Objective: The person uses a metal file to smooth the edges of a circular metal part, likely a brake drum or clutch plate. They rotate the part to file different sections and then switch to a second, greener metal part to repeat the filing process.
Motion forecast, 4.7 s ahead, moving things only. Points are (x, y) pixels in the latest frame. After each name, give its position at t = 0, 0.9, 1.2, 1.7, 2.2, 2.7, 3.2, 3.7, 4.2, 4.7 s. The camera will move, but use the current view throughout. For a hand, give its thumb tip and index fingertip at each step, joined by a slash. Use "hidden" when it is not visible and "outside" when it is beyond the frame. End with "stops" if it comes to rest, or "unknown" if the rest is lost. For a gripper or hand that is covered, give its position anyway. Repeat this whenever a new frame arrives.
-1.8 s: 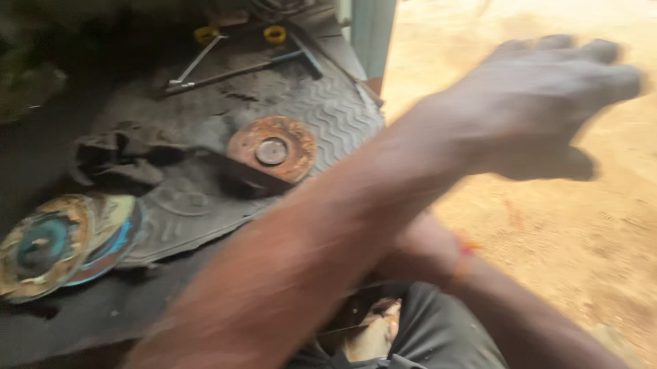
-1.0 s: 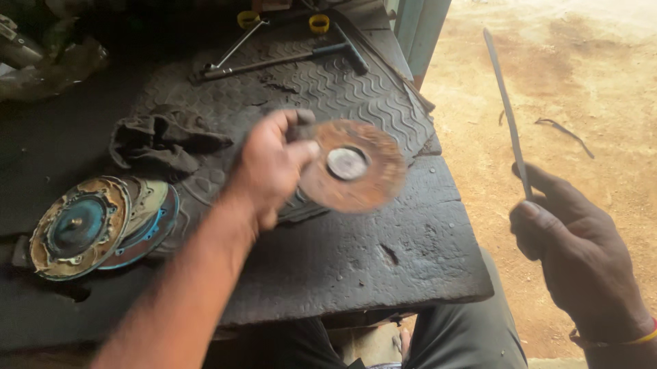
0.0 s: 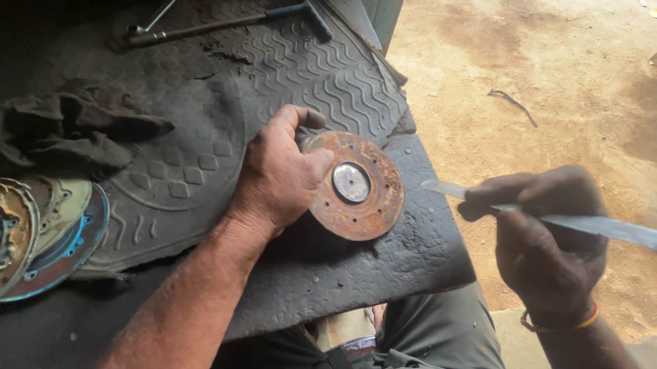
rusty round metal part with silver centre: (351, 183) (346, 181) (348, 185) (352, 185) (348, 182) (347, 185) (347, 186) (354, 181) (349, 183) (336, 182)
long flat metal blade (file): (549, 216) (503, 212) (499, 198) (513, 234) (501, 190) (502, 208) (494, 177) (504, 200) (494, 195) (469, 156)
left hand: (323, 155)/(316, 129) (337, 171)/(331, 129) (339, 170)/(331, 130) (338, 169)/(331, 132) (338, 170)/(329, 132) (333, 170)/(329, 135) (334, 171)/(333, 135) (336, 170)/(337, 133) (328, 168)/(341, 135) (328, 163)/(338, 130)
right hand: (503, 214)/(513, 202) (408, 208)/(414, 202) (400, 193)/(406, 187) (416, 203)/(420, 196) (409, 189)/(419, 182) (396, 183)/(406, 180) (404, 186)/(411, 180) (397, 198)/(409, 191) (386, 198)/(393, 189) (377, 176)/(386, 168)

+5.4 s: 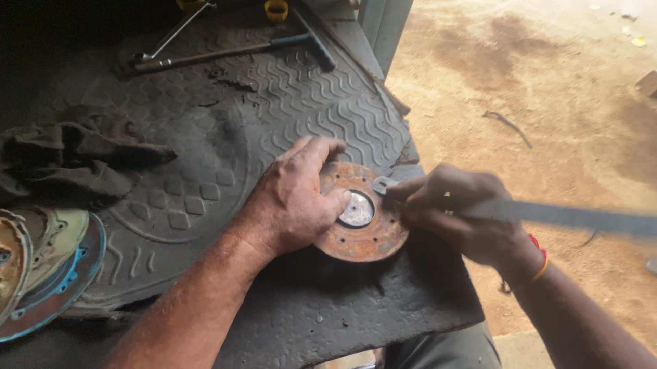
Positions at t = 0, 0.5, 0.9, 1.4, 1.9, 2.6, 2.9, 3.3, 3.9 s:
rusty round metal part with silver centre: (355, 209) (350, 212) (348, 213) (349, 210) (352, 209) (350, 211) (352, 210) (348, 212) (341, 207)
long flat metal blade (file): (498, 209) (474, 176) (469, 169) (484, 178) (477, 166) (514, 229) (499, 187) (501, 198) (603, 192)
left hand: (340, 195)/(333, 148) (343, 192)/(327, 131) (341, 196)/(327, 129) (342, 195)/(326, 125) (338, 194)/(324, 127) (341, 196)/(324, 131) (339, 193)/(327, 132) (339, 188)/(329, 125) (328, 173)/(330, 142)
right hand: (403, 204)/(409, 201) (391, 198)/(396, 192) (381, 201)/(387, 190) (381, 197)/(379, 188) (374, 192)/(374, 182) (417, 224)/(420, 220) (407, 208)/(405, 197) (394, 201)/(396, 193) (567, 249)/(553, 232)

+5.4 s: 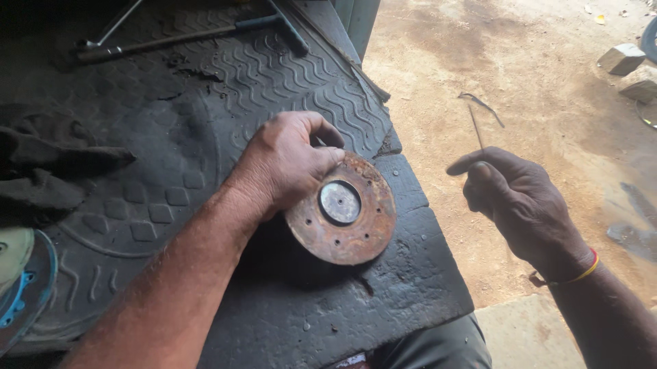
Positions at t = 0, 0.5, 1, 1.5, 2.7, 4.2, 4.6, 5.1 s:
rusty round metal part with silver centre: (340, 204) (338, 208) (332, 204) (343, 203) (340, 196) (333, 190) (332, 194) (334, 189)
long flat metal blade (file): (483, 152) (468, 182) (481, 200) (479, 197) (500, 232) (519, 236) (507, 225) (511, 245)
left hand: (336, 157)/(335, 151) (340, 161)/(334, 147) (337, 159)/(328, 146) (333, 154)/(326, 143) (331, 147)/(329, 140) (332, 140)/(330, 134) (336, 145)/(335, 136) (331, 142)/(328, 134)
right hand: (478, 167)/(453, 177) (429, 178)/(431, 170) (420, 182)/(411, 166) (407, 191)/(393, 174) (400, 200)/(383, 189) (409, 196)/(388, 201) (412, 199)/(395, 197) (415, 206)/(397, 202)

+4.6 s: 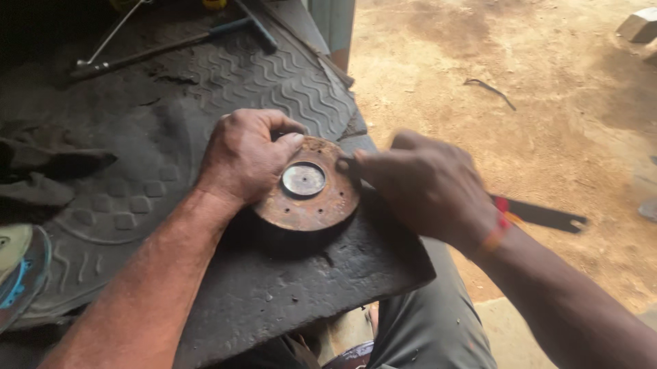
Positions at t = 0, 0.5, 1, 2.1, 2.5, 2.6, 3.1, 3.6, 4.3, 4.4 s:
long flat metal blade (file): (462, 196) (465, 214) (476, 234) (437, 195) (447, 213) (454, 235) (442, 216) (457, 228) (462, 212) (446, 199)
left hand: (303, 135)/(303, 127) (298, 132)/(297, 126) (298, 129)/(289, 124) (294, 136)/(299, 122) (293, 130)/(296, 117) (291, 131)/(295, 119) stops
right hand: (373, 178)/(358, 178) (374, 184)/(359, 182) (399, 218)/(378, 206) (351, 176)/(342, 174) (356, 180)/(338, 181) (353, 197)/(333, 190) (363, 193)/(340, 189) (366, 210)/(349, 201) (371, 178)/(357, 175) (350, 166)/(333, 168)

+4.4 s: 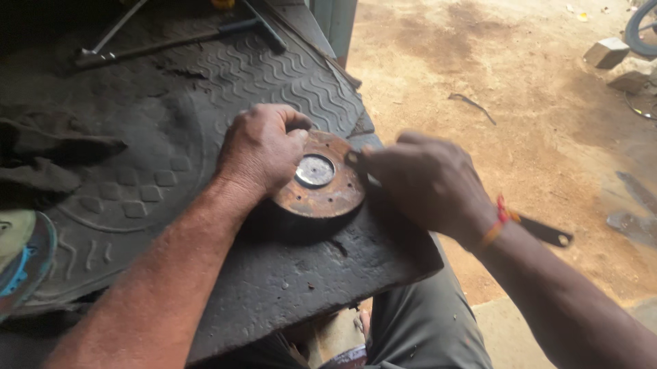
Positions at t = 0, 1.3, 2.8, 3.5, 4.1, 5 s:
rusty round metal part with silver centre: (315, 171) (319, 184) (318, 174) stops
long flat metal blade (file): (459, 200) (467, 231) (460, 211) (449, 214) (458, 227) (472, 244)
left hand: (302, 134)/(305, 126) (306, 143)/(308, 132) (322, 154)/(317, 119) (319, 149)/(322, 139) stops
right hand: (367, 168)/(350, 169) (365, 189)/(356, 175) (372, 178)/(357, 171) (364, 177)/(353, 176) (376, 196)/(360, 191) (382, 202)/(361, 191)

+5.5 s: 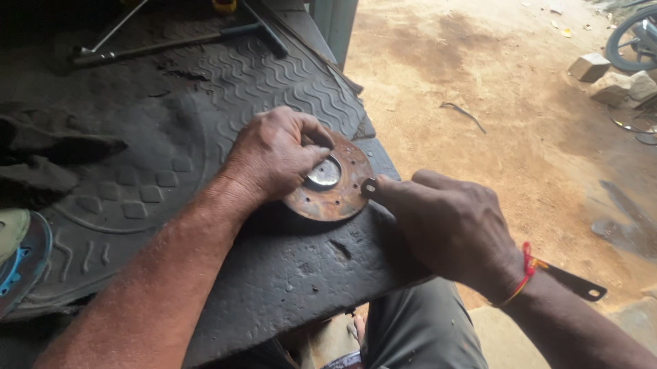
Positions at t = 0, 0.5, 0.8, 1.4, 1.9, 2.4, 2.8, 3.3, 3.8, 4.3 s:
rusty round metal part with silver centre: (323, 172) (322, 170) (325, 168) (324, 166) (328, 154) (341, 184) (314, 162) stops
long flat metal blade (file): (483, 240) (468, 202) (486, 227) (461, 214) (457, 233) (444, 218) (443, 225) (467, 219) (465, 217) (480, 239)
left hand: (324, 149)/(327, 140) (322, 148)/(327, 137) (321, 150)/(325, 140) (322, 146)/(323, 138) (306, 123)/(300, 95) (304, 165)/(328, 119) (314, 146)/(298, 113) (318, 149)/(296, 114) (318, 146)/(299, 113) (312, 143)/(295, 109)
right hand: (388, 187)/(368, 177) (382, 160)/(370, 166) (391, 183)/(375, 176) (361, 178)/(352, 177) (390, 191)/(387, 178) (399, 179)/(399, 168) (399, 185)/(392, 162) (382, 177)/(370, 172) (379, 174)/(365, 173) (391, 191)/(374, 178)

